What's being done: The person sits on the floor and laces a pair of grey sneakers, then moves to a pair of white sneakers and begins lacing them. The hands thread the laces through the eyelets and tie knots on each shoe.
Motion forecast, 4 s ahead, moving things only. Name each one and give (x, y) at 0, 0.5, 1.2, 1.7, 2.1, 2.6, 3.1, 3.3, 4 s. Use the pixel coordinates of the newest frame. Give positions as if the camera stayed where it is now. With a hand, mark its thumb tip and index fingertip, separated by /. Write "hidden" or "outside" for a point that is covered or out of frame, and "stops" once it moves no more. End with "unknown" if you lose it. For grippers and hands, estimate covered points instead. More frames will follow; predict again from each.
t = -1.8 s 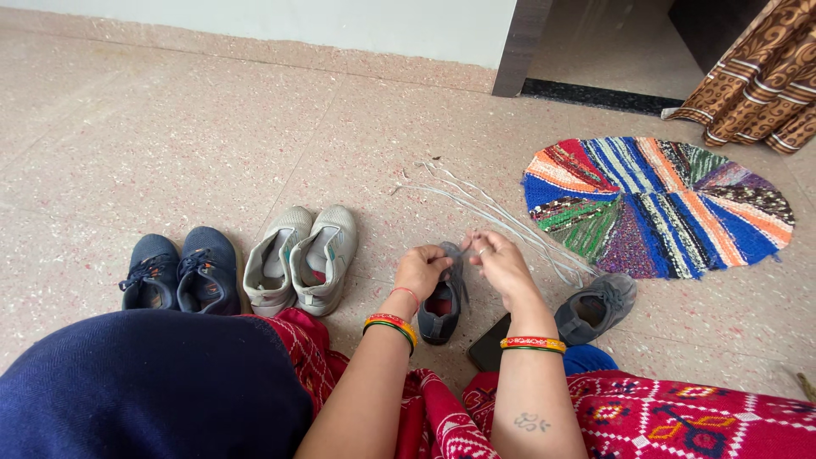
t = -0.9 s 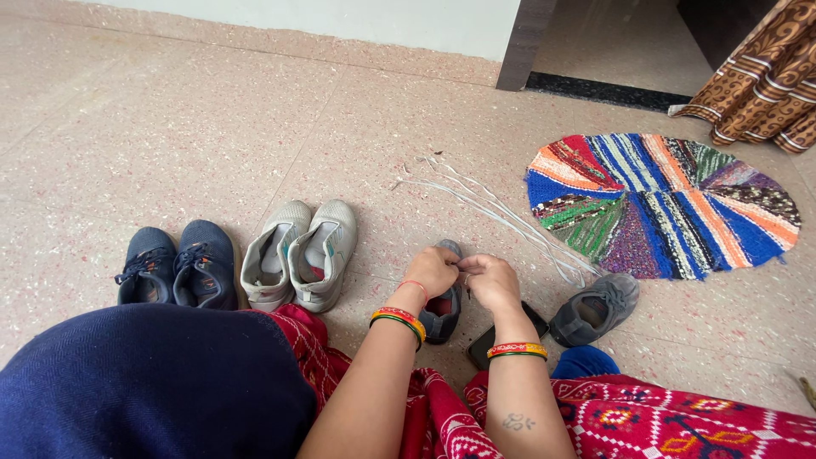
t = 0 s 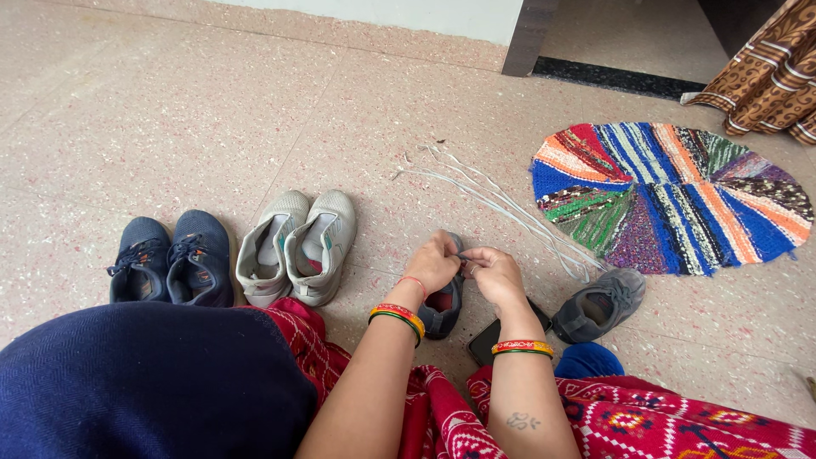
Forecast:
left hand: (454, 261)/(450, 251) (448, 266)/(453, 254) (448, 238)/(438, 244) (440, 238)/(433, 245) (412, 240)/(412, 245) (406, 254)/(367, 243) (430, 269)/(435, 258) (428, 282)/(431, 266) (421, 264)/(423, 260)
right hand: (466, 267)/(460, 256) (464, 260)/(462, 256) (469, 256)/(468, 251) (476, 254)/(477, 249) (498, 262)/(501, 257) (500, 276)/(514, 263) (461, 276)/(458, 260) (462, 282)/(456, 265) (462, 268)/(461, 264)

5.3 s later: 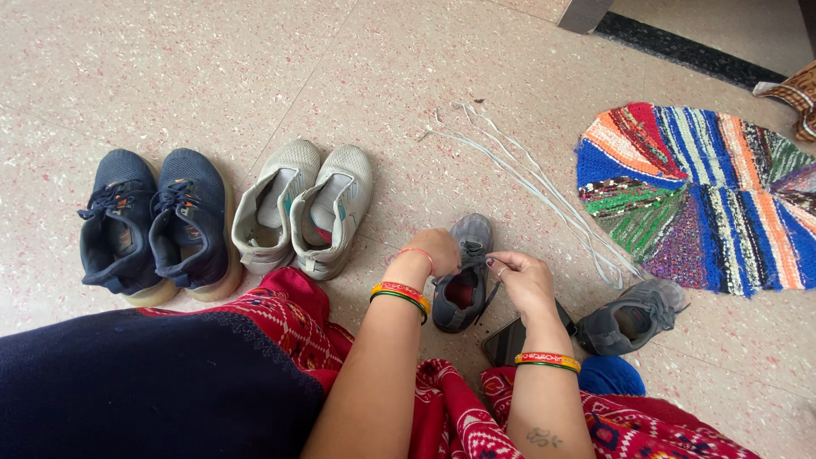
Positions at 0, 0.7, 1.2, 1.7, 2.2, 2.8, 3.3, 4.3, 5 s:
left hand: (454, 273)/(451, 263) (476, 277)/(456, 245) (453, 262)/(448, 251) (448, 264)/(449, 263) (437, 266)/(439, 261) (481, 251)/(464, 258) (475, 238)/(467, 250) (467, 257)/(460, 247) (471, 260)/(472, 253)
right hand: (490, 264)/(489, 259) (487, 269)/(484, 258) (483, 266)/(482, 261) (491, 266)/(493, 264) (493, 268)/(496, 268) (489, 253)/(491, 264) (511, 242)/(500, 250) (486, 263)/(485, 253) (486, 262)/(486, 255)

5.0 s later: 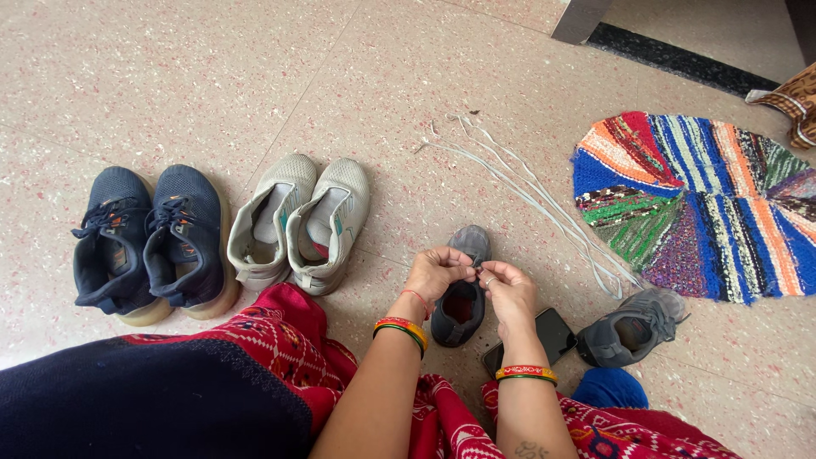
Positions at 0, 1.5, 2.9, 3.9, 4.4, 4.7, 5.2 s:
left hand: (468, 270)/(469, 263) (466, 267)/(471, 267) (470, 269)/(478, 261) (468, 265)/(473, 261) (461, 262)/(467, 261) (445, 261)/(456, 256) (459, 270)/(458, 262)
right hand: (482, 272)/(482, 265) (476, 276)/(474, 276) (485, 274)/(485, 267) (477, 277)/(477, 272) (483, 272)/(484, 275) (495, 271)/(500, 278) (491, 271)/(492, 272)

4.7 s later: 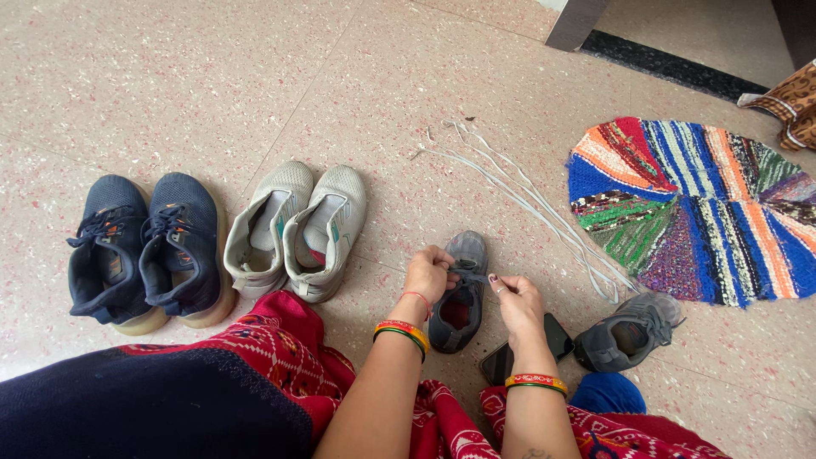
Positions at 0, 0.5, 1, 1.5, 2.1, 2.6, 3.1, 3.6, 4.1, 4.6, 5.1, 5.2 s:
left hand: (442, 266)/(452, 262) (456, 275)/(455, 267) (458, 278)/(460, 276) (462, 280)/(460, 279) (456, 273)/(455, 275) (460, 283)/(464, 278) (459, 282)/(462, 275) (461, 275)/(457, 274) (458, 276)/(455, 279) (465, 288)/(466, 280) (463, 286)/(456, 285) (464, 285)/(455, 285)
right hand: (492, 277)/(496, 284) (488, 277)/(489, 277) (482, 277)/(486, 278) (485, 280)/(488, 284) (494, 278)/(493, 284) (481, 286)/(477, 279) (478, 285)/(476, 281) (478, 281)/(478, 284) (486, 281)/(488, 285) stops

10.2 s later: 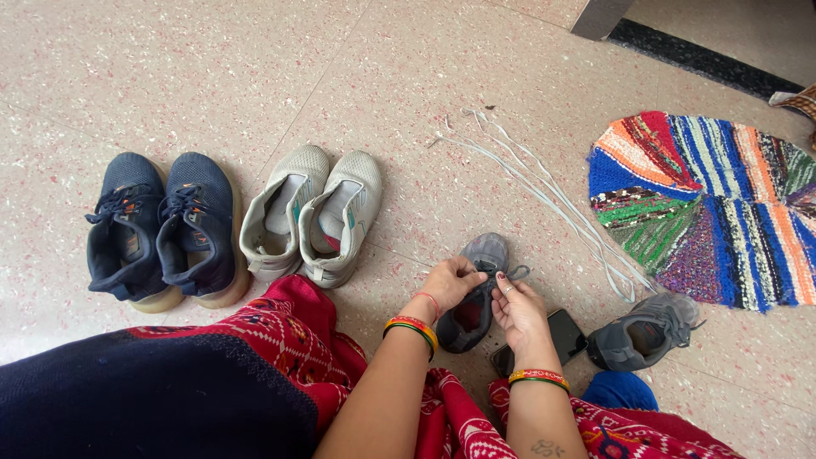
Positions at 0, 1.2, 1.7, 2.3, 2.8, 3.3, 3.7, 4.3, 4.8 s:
left hand: (485, 277)/(475, 280) (467, 265)/(466, 265) (485, 281)/(480, 280) (484, 273)/(481, 276) (475, 278)/(470, 277) (474, 271)/(471, 275) (480, 279)/(472, 280) (481, 281)/(473, 286) (484, 283)/(473, 293)

